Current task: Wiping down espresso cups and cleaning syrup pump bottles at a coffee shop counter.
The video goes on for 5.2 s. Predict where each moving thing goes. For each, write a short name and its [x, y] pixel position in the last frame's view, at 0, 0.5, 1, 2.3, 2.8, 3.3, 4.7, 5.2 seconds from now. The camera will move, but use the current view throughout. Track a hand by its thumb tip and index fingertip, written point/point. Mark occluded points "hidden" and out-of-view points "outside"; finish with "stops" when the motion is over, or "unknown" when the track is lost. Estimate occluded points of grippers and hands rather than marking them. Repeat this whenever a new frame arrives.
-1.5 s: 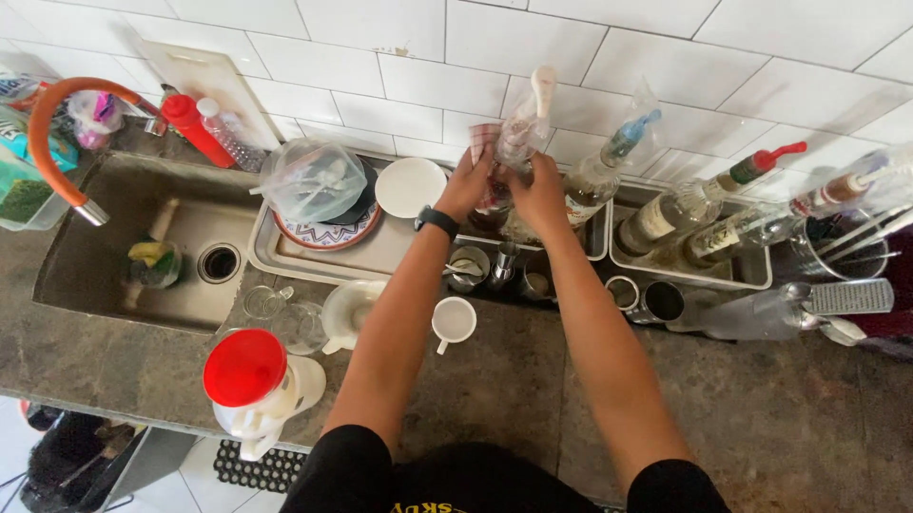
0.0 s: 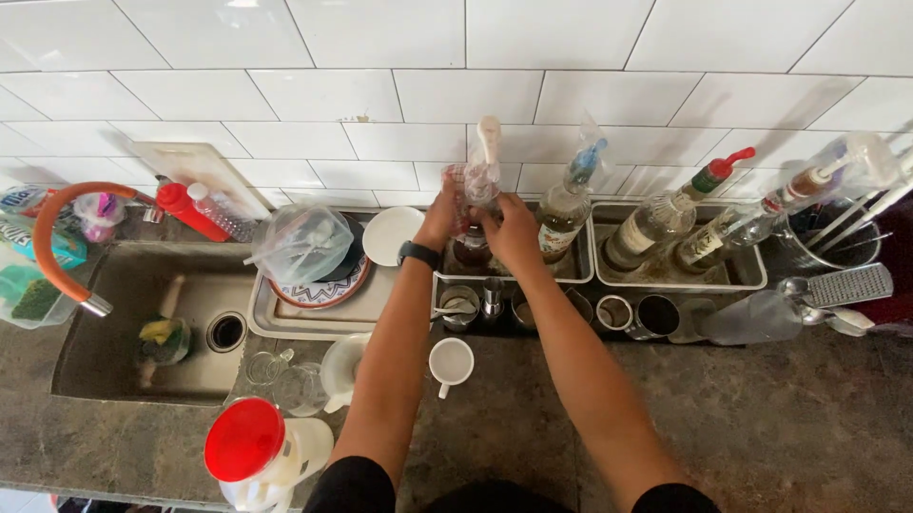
red and white checked cloth: [456, 197] [455, 214] [448, 219] [462, 200] [485, 193] [494, 199] [479, 185] [516, 232]
left hand: [459, 161]/[463, 181] [466, 212]/[457, 197] [439, 193]/[444, 198] [462, 151]/[464, 167] [471, 208]/[466, 172] [479, 207]/[473, 182] [482, 212]/[448, 167] [479, 217]/[455, 185]
right hand: [476, 207]/[491, 195] [483, 212]/[492, 195] [473, 209]/[492, 188] [471, 210]/[496, 179] [476, 205]/[501, 196] [501, 206]/[502, 195] [480, 160]/[491, 164] [537, 230]/[534, 223]

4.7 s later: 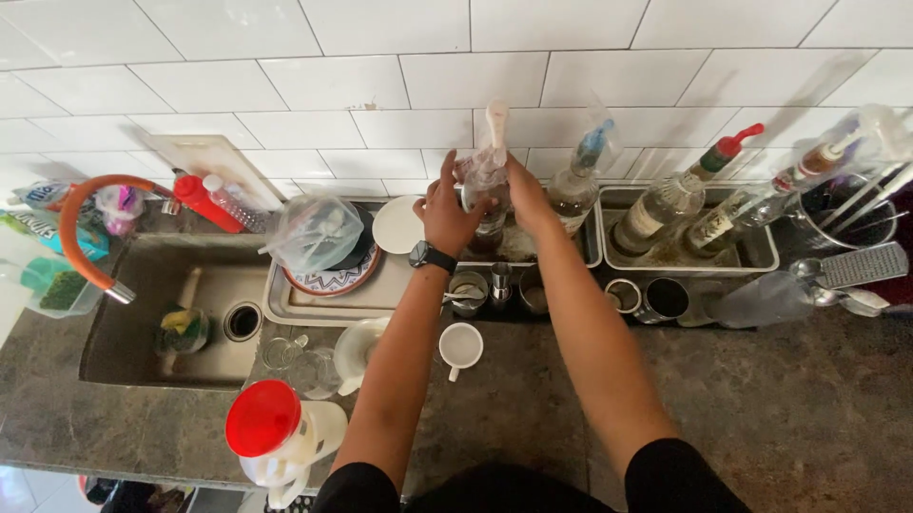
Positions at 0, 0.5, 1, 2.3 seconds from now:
red and white checked cloth: [485, 171] [522, 219] [528, 390] [507, 410]
left hand: [488, 199]/[454, 154] [485, 205]/[461, 172] [500, 395]/[498, 378] [501, 433]/[505, 397]
right hand: [486, 145]/[497, 151] [543, 216]/[540, 209] [567, 381]/[540, 371] [503, 444]/[521, 380]

